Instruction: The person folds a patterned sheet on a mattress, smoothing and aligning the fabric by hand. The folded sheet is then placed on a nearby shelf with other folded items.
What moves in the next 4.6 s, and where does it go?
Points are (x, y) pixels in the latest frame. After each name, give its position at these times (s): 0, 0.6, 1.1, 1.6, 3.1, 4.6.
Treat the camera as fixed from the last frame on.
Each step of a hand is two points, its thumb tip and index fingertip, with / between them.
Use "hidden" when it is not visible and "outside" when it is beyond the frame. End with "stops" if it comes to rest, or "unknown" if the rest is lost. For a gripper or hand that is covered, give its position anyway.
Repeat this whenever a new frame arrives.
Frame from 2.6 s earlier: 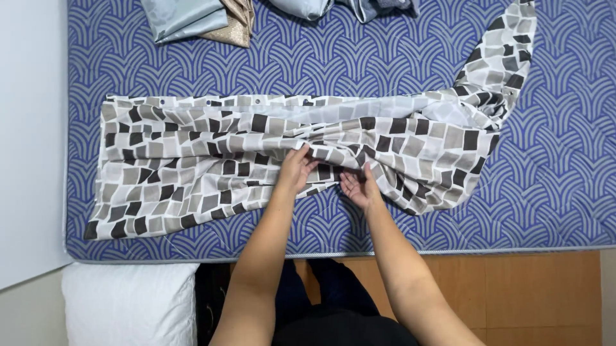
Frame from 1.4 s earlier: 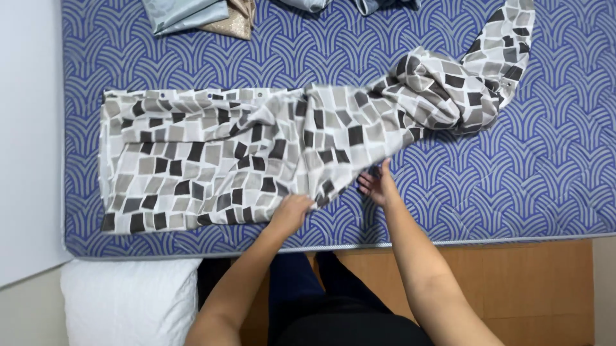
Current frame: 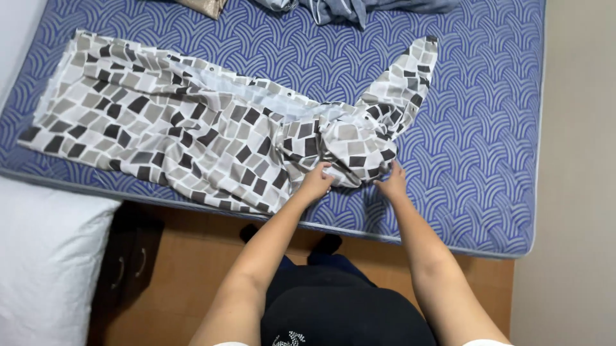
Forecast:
grey and white square-patterned sheet: (241, 139) (261, 143) (296, 133) (304, 133) (306, 141) (280, 118)
left hand: (334, 176)/(331, 165) (376, 156)/(373, 142) (368, 86)/(362, 83) (408, 180)/(390, 155) (337, 116)/(350, 120) (306, 118)/(307, 113)
right hand: (373, 181)/(395, 157) (395, 121)/(388, 116) (372, 170)/(367, 158) (414, 144)/(404, 149) (452, 103)/(442, 101) (440, 212)/(438, 209)

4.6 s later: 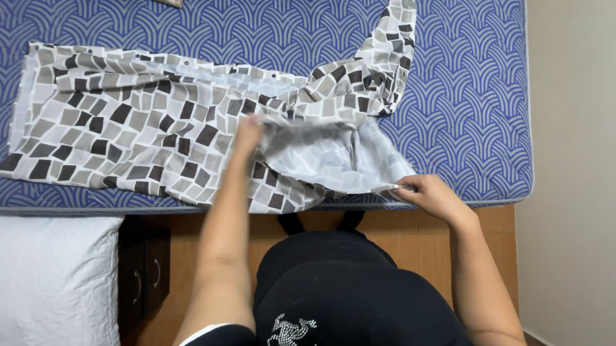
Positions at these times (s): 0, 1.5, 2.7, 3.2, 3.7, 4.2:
grey and white square-patterned sheet: (226, 130) (211, 144) (208, 155) (208, 157) (229, 152) (304, 151)
left hand: (259, 125)/(260, 120) (195, 165)/(166, 144) (337, 165)/(335, 147) (333, 159)/(332, 163) (353, 173)/(355, 150) (373, 125)/(367, 122)
right hand: (395, 193)/(394, 190) (312, 169)/(312, 166) (345, 151)/(346, 149) (370, 166)/(371, 163) (439, 152)/(436, 146) (461, 139)/(459, 133)

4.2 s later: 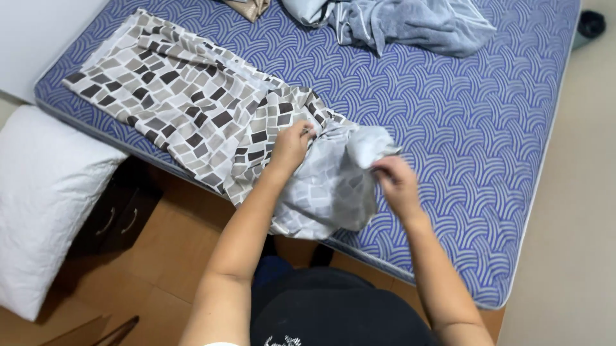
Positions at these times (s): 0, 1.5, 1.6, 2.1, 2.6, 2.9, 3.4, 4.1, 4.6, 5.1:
grey and white square-patterned sheet: (236, 125) (356, 199) (372, 196) (387, 200) (423, 217) (436, 224) (479, 225) (432, 208) (421, 171) (423, 169)
left hand: (313, 133)/(310, 129) (458, 235)/(459, 227) (461, 231)/(464, 222) (438, 200)/(439, 198) (464, 210)/(459, 203) (472, 215)/(457, 223) (518, 210)/(515, 210) (526, 176)/(523, 176) (508, 146)/(504, 147) (512, 147)/(509, 146)
right hand: (380, 172)/(378, 165) (484, 203)/(478, 201) (501, 199)/(494, 196) (550, 179)/(542, 178) (582, 163)/(574, 161) (584, 157)/(576, 155) (601, 130)/(593, 129) (548, 85)/(542, 85) (523, 74)/(519, 73) (508, 84)/(505, 80)

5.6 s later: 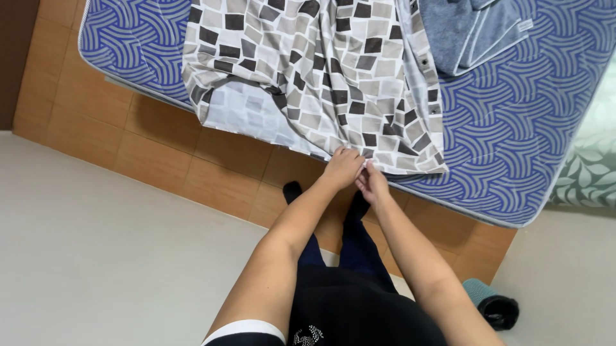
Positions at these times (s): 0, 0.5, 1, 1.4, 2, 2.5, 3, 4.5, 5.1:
grey and white square-patterned sheet: (313, 67) (325, 74) (342, 77) (356, 97) (335, 110) (346, 106) (377, 83) (343, 61) (351, 42)
left hand: (359, 167)/(358, 164) (282, 128)/(283, 129) (247, 121)/(243, 113) (239, 163)/(239, 162) (234, 203)/(235, 200) (256, 170)/(272, 158) (308, 118)/(317, 119) (254, 31)/(257, 26) (344, 208)/(349, 197)
right hand: (369, 159)/(361, 165) (387, 171)/(382, 173) (384, 173)/(380, 176) (421, 208)/(417, 212) (299, 211)/(318, 190) (297, 211)/(293, 198) (383, 321)/(382, 316) (332, 211)/(355, 207) (391, 245)/(395, 242)

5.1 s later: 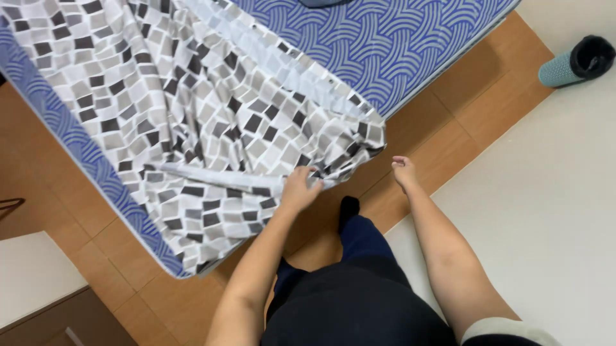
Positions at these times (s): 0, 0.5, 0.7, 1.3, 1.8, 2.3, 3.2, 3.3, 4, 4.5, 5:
grey and white square-patterned sheet: (193, 111) (204, 122) (217, 121) (227, 114) (211, 125) (227, 123) (234, 133) (235, 131) (195, 100) (194, 81) (206, 84)
left hand: (317, 183)/(312, 174) (384, 163)/(380, 154) (393, 167)/(391, 160) (403, 166)/(397, 163) (377, 165)/(377, 164) (396, 154)/(395, 150) (400, 148)/(398, 140) (391, 145)/(390, 140) (307, 106)/(309, 103) (327, 103)/(325, 98) (330, 82)/(330, 80)
right hand: (393, 163)/(393, 159) (391, 167)/(387, 159) (397, 176)/(396, 174) (398, 156)/(393, 160) (391, 158)/(391, 156) (398, 150)/(399, 144) (391, 132)/(386, 138) (392, 135)/(388, 138) (414, 143)/(412, 145) (429, 158)/(432, 160) (471, 158)/(473, 157)

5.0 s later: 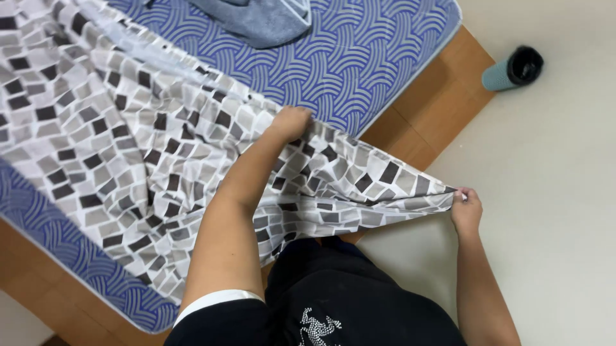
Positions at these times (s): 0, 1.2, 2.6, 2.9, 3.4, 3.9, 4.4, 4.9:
grey and white square-patterned sheet: (173, 144) (167, 158) (182, 156) (179, 158) (230, 157) (249, 163) (250, 170) (255, 194)
left hand: (308, 126)/(307, 124) (292, 168)/(293, 160) (307, 179)/(311, 175) (305, 190)/(315, 172) (293, 158)/(292, 154) (312, 149)/(311, 145) (333, 189)/(334, 181) (314, 193)/(320, 183)
right hand: (457, 190)/(458, 188) (344, 196)/(346, 199) (318, 193)/(335, 163) (313, 197)/(315, 189) (370, 201)/(372, 190) (396, 214)/(401, 207) (332, 193)/(332, 189) (360, 238)/(365, 234)

